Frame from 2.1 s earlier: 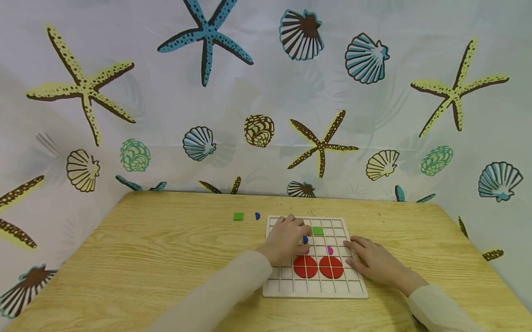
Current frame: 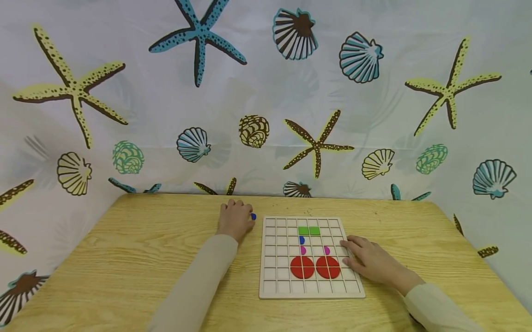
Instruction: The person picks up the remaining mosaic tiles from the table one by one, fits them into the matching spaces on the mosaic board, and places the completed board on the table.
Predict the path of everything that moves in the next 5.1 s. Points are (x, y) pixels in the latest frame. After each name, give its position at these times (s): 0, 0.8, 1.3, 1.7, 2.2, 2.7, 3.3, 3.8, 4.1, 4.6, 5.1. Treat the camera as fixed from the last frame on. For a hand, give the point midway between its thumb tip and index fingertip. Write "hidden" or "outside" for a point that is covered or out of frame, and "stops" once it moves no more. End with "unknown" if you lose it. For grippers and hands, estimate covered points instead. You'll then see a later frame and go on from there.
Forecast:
blue semicircle tile: (254, 217) (253, 216) (254, 216) (258, 216) (271, 221) (289, 227) (312, 236) (322, 239) stops
left hand: (242, 211) (242, 211) (242, 212) (245, 211) (256, 216) (273, 221) (294, 230) (303, 232) stops

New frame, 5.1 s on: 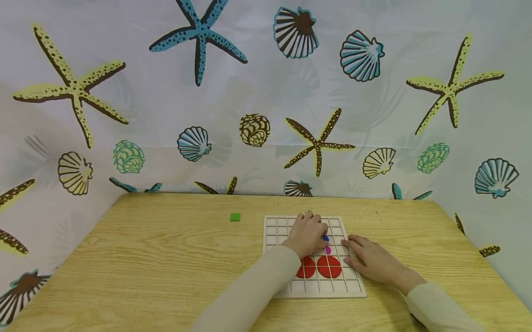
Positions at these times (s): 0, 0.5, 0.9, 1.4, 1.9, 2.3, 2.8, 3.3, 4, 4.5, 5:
left hand: (307, 232) (306, 230) (301, 226) (286, 222) (268, 218) (253, 214) (234, 212) (227, 211) (226, 211) (226, 213) (231, 211)

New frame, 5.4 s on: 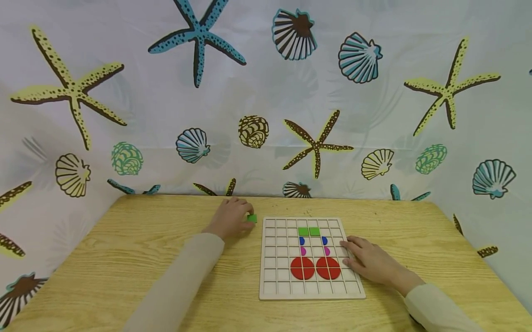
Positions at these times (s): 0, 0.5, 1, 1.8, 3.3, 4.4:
green square tile: (252, 219) (273, 223) (292, 228) (313, 229) (325, 230) (326, 231)
left hand: (242, 214) (260, 218) (278, 223) (297, 225) (306, 221) (307, 223)

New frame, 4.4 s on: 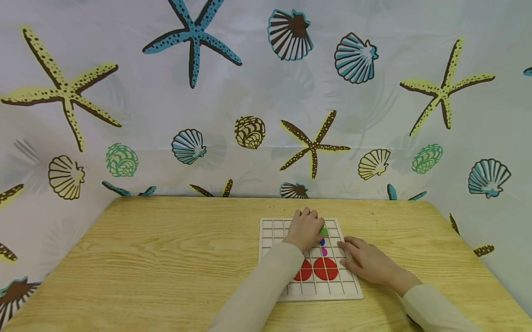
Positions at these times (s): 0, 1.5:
left hand: (304, 223) (280, 226)

